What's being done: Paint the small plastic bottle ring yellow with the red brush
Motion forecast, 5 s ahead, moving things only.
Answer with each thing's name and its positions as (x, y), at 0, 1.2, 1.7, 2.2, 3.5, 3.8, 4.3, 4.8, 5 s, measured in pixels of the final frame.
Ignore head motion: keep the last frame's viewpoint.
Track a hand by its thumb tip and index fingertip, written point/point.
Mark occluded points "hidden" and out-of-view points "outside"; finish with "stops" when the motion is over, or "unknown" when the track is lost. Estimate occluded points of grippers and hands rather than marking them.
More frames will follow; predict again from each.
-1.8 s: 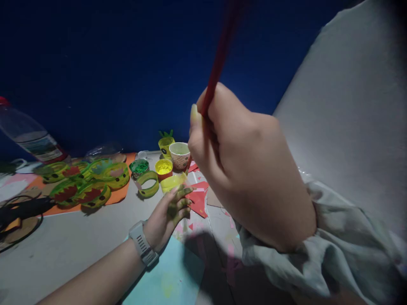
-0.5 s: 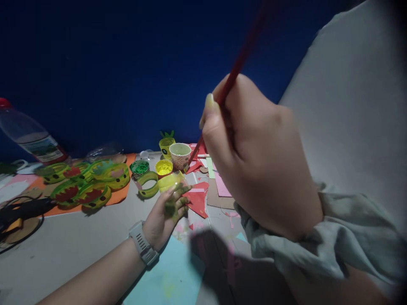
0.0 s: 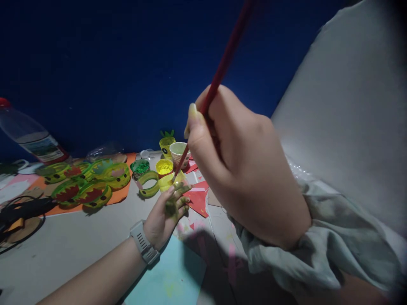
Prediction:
red paintbrush: (212, 90) (222, 86) (224, 87) (237, 79) (252, 71) (232, 75) (230, 79) (210, 89) (244, 68)
clear plastic bottle ring with yellow paint: (172, 185) (170, 185) (173, 186) (177, 188) (178, 194) (178, 192) (175, 189) (177, 187) (180, 193)
left hand: (176, 186)/(179, 190) (176, 187)/(181, 187) (179, 187)/(184, 187) (183, 190)/(192, 194) (184, 195)/(193, 194) (182, 192)/(188, 193) (180, 190)/(185, 192) (183, 191)/(187, 190) (187, 194)/(194, 195)
right hand: (188, 118)/(193, 130) (202, 106)/(199, 119) (206, 108)/(199, 119) (208, 92)/(201, 117) (229, 77)/(217, 108) (204, 98)/(199, 122) (209, 99)/(197, 113) (188, 112)/(180, 123) (216, 86)/(206, 105)

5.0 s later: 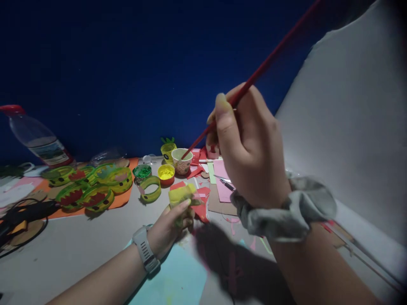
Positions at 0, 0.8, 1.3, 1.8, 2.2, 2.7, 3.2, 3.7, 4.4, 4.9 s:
red paintbrush: (241, 92) (188, 149) (183, 148) (262, 88) (231, 104) (222, 107) (222, 106) (220, 107) (214, 109) (204, 113)
clear plastic bottle ring with yellow paint: (182, 197) (187, 206) (188, 205) (182, 198) (181, 196) (181, 194) (180, 194) (180, 193) (182, 194) (184, 194)
left hand: (189, 199)/(196, 200) (195, 210)/(201, 209) (196, 210)/(201, 208) (188, 199)/(195, 197) (188, 198)/(194, 194) (186, 195)/(191, 198) (185, 195)/(191, 197) (184, 195)/(189, 198) (187, 197)/(193, 199) (191, 196)/(198, 198)
right hand: (218, 106)/(209, 119) (182, 148)/(181, 153) (178, 150)/(176, 154) (253, 88)/(235, 114) (219, 107)/(217, 133) (205, 119)/(200, 130) (205, 121)/(202, 131) (203, 124)/(196, 129) (198, 123)/(189, 129) (194, 130)/(177, 136)

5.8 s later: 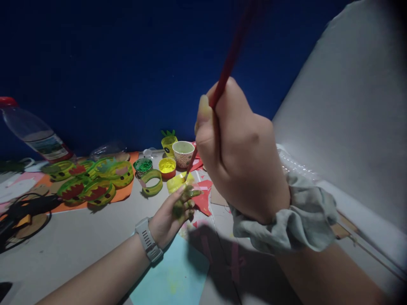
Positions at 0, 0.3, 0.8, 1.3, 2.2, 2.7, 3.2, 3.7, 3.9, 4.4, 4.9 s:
red paintbrush: (220, 89) (219, 82) (202, 97) (209, 93) (216, 88) (206, 91) (219, 91) (221, 86) (210, 90) (215, 95) (227, 87)
left hand: (184, 187)/(190, 191) (185, 187)/(190, 189) (190, 187)/(196, 188) (195, 189)/(197, 189) (185, 186)/(190, 188) (188, 188)/(196, 187) (188, 188)/(193, 190) (187, 188)/(194, 192) (192, 191)/(198, 192) (192, 189)/(198, 190) (182, 187)/(188, 190)
right hand: (202, 106)/(193, 111) (203, 101)/(192, 106) (193, 113)/(180, 119) (193, 114)/(182, 117) (205, 104)/(192, 103) (191, 108)/(178, 114) (197, 108)/(191, 109) (204, 104)/(194, 105) (196, 109)/(184, 105) (200, 108)/(197, 125) (214, 98)/(204, 98)

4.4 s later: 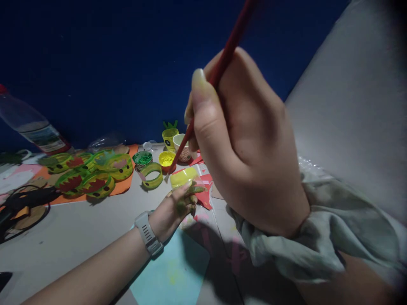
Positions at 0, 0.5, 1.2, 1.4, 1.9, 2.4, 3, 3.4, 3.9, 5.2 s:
red paintbrush: (219, 71) (233, 65) (208, 63) (220, 67) (231, 61) (233, 62) (230, 63) (225, 68) (224, 72) (258, 57)
left hand: (191, 183)/(198, 185) (181, 181)/(187, 184) (191, 184)/(197, 182) (189, 183)/(196, 183) (182, 181)/(186, 185) (181, 181)/(189, 182) (176, 180)/(187, 182) (177, 179)/(188, 180) (177, 182)/(189, 181) (186, 189)/(196, 183)
right hand: (199, 89)/(195, 110) (217, 79)/(205, 82) (187, 87)/(173, 96) (194, 90)/(187, 105) (214, 81)/(203, 92) (218, 80)/(202, 85) (215, 83)/(198, 76) (209, 93)/(196, 85) (210, 92)/(200, 90) (240, 70)/(227, 97)

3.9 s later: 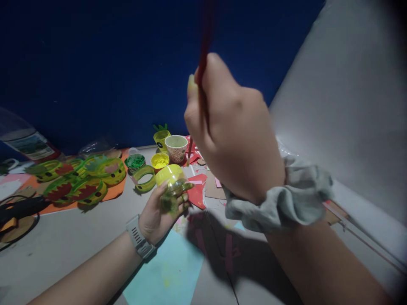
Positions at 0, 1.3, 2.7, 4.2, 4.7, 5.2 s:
red paintbrush: (202, 69) (227, 53) (210, 52) (249, 20) (177, 126) (173, 127)
clear plastic bottle ring with yellow paint: (171, 180) (177, 184) (172, 178) (172, 178) (184, 197) (175, 189)
left hand: (169, 181)/(181, 180) (178, 188)/(189, 182) (175, 183)/(181, 185) (173, 184)/(186, 182) (190, 210)/(196, 200) (175, 193)/(189, 188)
right hand: (189, 88)/(181, 88) (212, 66)/(204, 92) (184, 74)/(178, 99) (221, 46)/(214, 74) (169, 126)/(171, 134) (165, 128)/(166, 135)

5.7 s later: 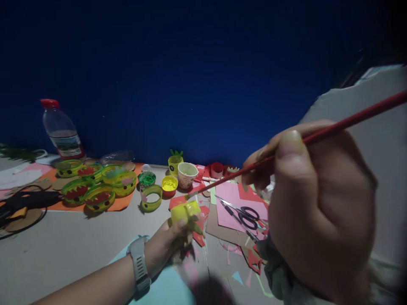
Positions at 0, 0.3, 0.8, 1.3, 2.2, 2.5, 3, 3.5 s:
red paintbrush: (307, 141) (279, 147) (275, 147) (280, 146) (270, 148) (266, 157) (272, 156) (266, 155)
left hand: (185, 216)/(199, 218) (185, 215)/(196, 216) (184, 213)/(197, 216) (181, 211)/(191, 214) (187, 214)/(193, 214) (187, 216)/(193, 219) (186, 215)/(194, 218) (189, 213)/(196, 215)
right hand: (287, 138)/(265, 153) (255, 155)/(245, 168) (253, 154)/(243, 166) (253, 155)/(246, 169) (241, 160)/(237, 169) (242, 160)/(235, 171) (250, 159)/(241, 171) (246, 158)/(237, 169)

